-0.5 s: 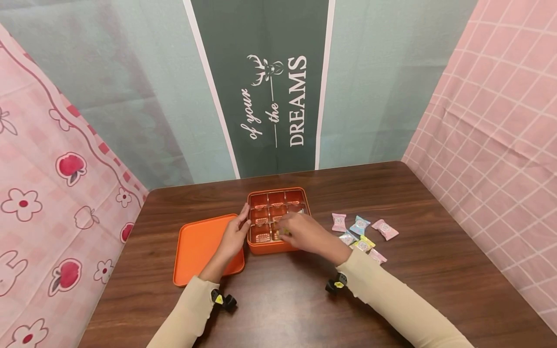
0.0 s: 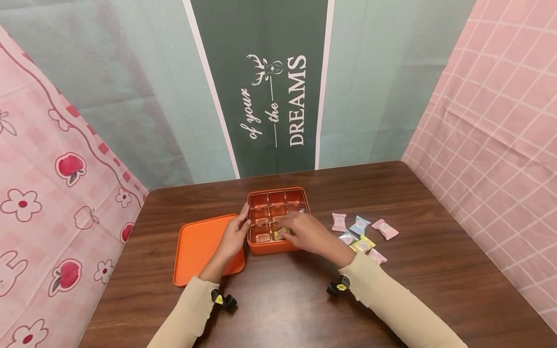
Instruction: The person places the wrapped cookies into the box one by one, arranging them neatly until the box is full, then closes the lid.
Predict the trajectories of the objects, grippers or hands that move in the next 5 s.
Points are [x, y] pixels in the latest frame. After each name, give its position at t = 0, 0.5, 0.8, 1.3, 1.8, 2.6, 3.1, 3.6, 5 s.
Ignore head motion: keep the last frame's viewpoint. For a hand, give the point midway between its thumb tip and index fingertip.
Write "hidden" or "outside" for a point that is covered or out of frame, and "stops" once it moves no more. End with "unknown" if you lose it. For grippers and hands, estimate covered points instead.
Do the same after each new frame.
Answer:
right hand: [283, 234] [296, 226] [304, 222] [315, 217] [330, 216] [343, 217] [344, 219] [340, 222] [338, 223]

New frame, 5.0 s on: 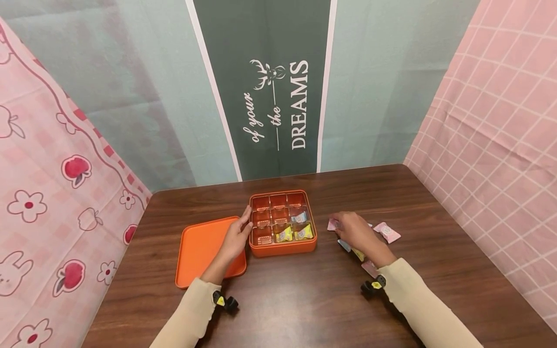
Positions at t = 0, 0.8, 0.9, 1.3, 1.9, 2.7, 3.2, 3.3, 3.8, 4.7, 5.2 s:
pink wrapped cookie: [334, 224] [336, 226] [336, 226] [336, 225] [333, 221] [323, 208] [317, 200] [316, 199] [309, 198] [303, 199] [298, 198]
right hand: [340, 226] [347, 227] [348, 227] [347, 231] [344, 222] [335, 209] [329, 202] [328, 201] [320, 200] [314, 201] [309, 200]

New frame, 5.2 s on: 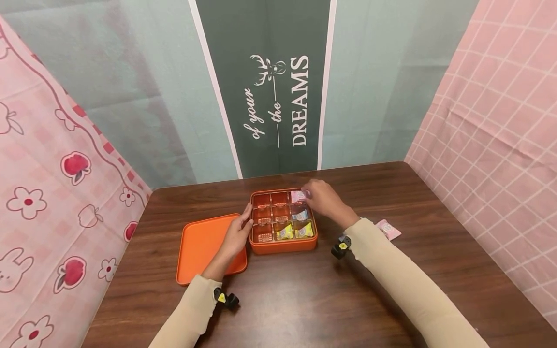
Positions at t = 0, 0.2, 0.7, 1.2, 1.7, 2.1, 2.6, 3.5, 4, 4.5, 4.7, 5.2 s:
right hand: [310, 197] [309, 197] [307, 199] [304, 199] [303, 201] [304, 204] [310, 205] [322, 216] [328, 218] [337, 222] [340, 224] [347, 228]

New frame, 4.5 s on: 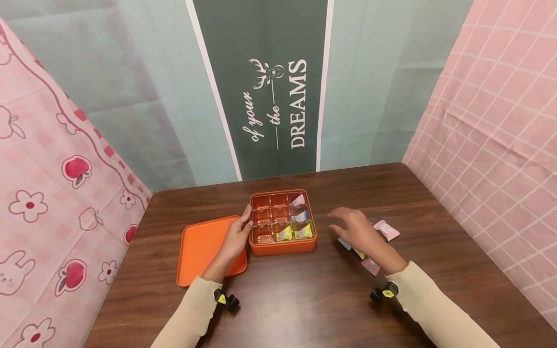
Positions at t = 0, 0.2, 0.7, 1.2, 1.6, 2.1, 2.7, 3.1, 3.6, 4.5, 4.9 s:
right hand: [336, 223] [339, 224] [345, 228] [350, 232] [352, 237] [354, 240] [351, 238] [344, 238] [341, 238] [351, 245] [351, 245]

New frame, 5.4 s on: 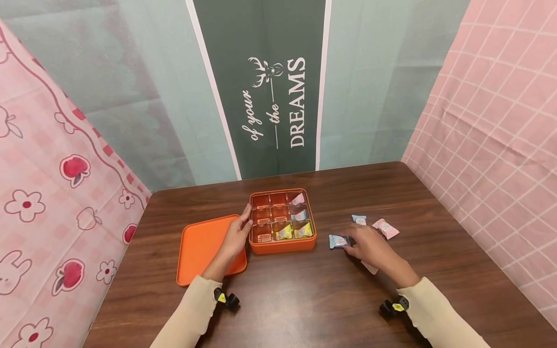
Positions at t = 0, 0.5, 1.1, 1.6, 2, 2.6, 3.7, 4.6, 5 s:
blue wrapped cookie: [339, 242] [339, 239] [340, 239] [338, 245] [336, 238] [334, 229] [316, 214] [299, 209] [292, 209]
right hand: [349, 243] [350, 240] [349, 239] [350, 246] [348, 241] [346, 232] [327, 218] [308, 212] [301, 212]

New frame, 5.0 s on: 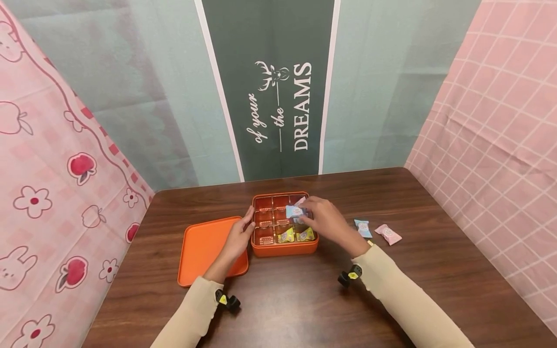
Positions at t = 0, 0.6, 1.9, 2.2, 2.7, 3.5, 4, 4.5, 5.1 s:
blue wrapped cookie: [295, 212] [287, 213] [286, 217] stops
right hand: [304, 215] [295, 216] [290, 219] [288, 218] [285, 219] [285, 221] [288, 219] [298, 217] [315, 214]

